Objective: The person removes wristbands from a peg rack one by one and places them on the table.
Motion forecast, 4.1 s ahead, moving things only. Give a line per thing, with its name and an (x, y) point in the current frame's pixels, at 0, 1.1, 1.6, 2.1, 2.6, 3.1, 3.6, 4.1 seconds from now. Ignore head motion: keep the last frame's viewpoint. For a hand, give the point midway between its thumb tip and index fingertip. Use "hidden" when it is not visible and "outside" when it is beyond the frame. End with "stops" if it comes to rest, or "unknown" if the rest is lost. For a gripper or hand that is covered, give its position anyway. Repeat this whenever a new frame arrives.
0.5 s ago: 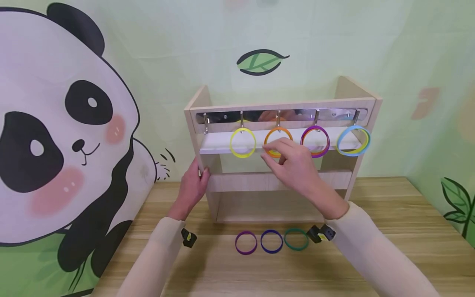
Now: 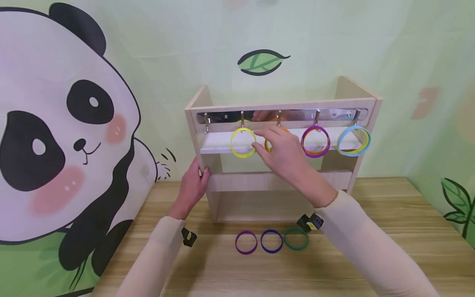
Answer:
yellow wristband: (243, 143) (242, 143) (245, 143) (245, 144) (249, 144) (254, 153) (269, 176) (289, 212)
right hand: (249, 140) (244, 134) (245, 132) (245, 132) (248, 130) (251, 137) (264, 161) (281, 193)

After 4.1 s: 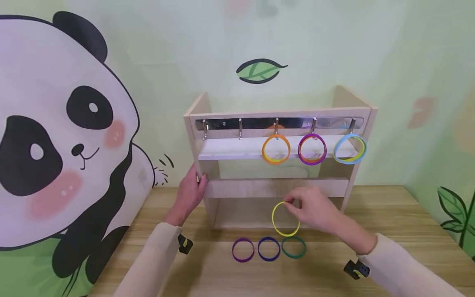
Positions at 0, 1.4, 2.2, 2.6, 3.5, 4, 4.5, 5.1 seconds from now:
yellow wristband: (286, 219) (325, 247) stops
right hand: (278, 200) (312, 228) (312, 228) (312, 226) (299, 203) (294, 178) (286, 154) (275, 141)

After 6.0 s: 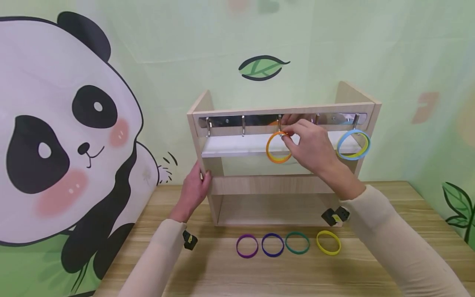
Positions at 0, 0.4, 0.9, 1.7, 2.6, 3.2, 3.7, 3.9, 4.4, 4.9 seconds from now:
orange wristband: (280, 148) (280, 147) (281, 149) (288, 165) (281, 216) (273, 255) (272, 261) (271, 265) (267, 266) (266, 267)
right hand: (277, 136) (276, 135) (277, 135) (283, 150) (272, 198) (264, 234) (263, 239) (261, 241) (257, 246) (255, 249)

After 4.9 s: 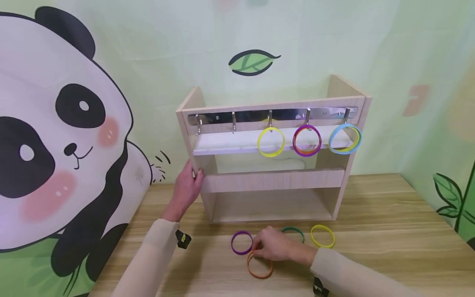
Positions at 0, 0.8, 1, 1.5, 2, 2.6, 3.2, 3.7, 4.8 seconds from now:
yellow wristband: (271, 142) (271, 142) (271, 142) (271, 142) (271, 142) (271, 142) (271, 142) (273, 143) (276, 153)
right hand: (249, 246) (252, 226) (256, 212) (267, 180) (274, 149) (271, 133) (269, 130) (269, 130) (272, 138)

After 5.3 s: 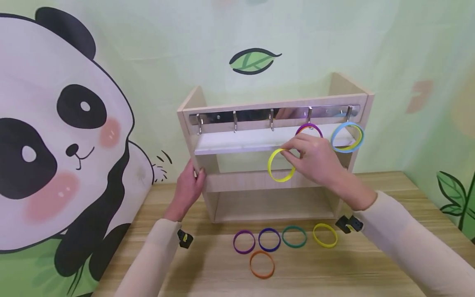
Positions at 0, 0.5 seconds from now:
yellow wristband: (281, 165) (287, 187)
right hand: (276, 151) (281, 172)

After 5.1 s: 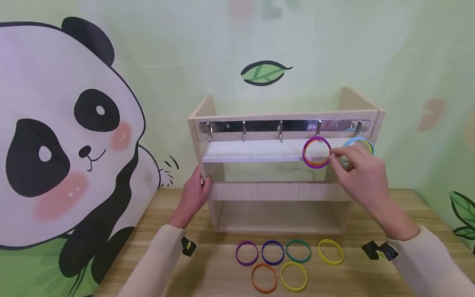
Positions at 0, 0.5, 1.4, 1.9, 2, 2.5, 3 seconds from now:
right hand: (320, 155) (314, 142) (315, 141) (314, 141) (315, 140) (316, 141) (314, 147)

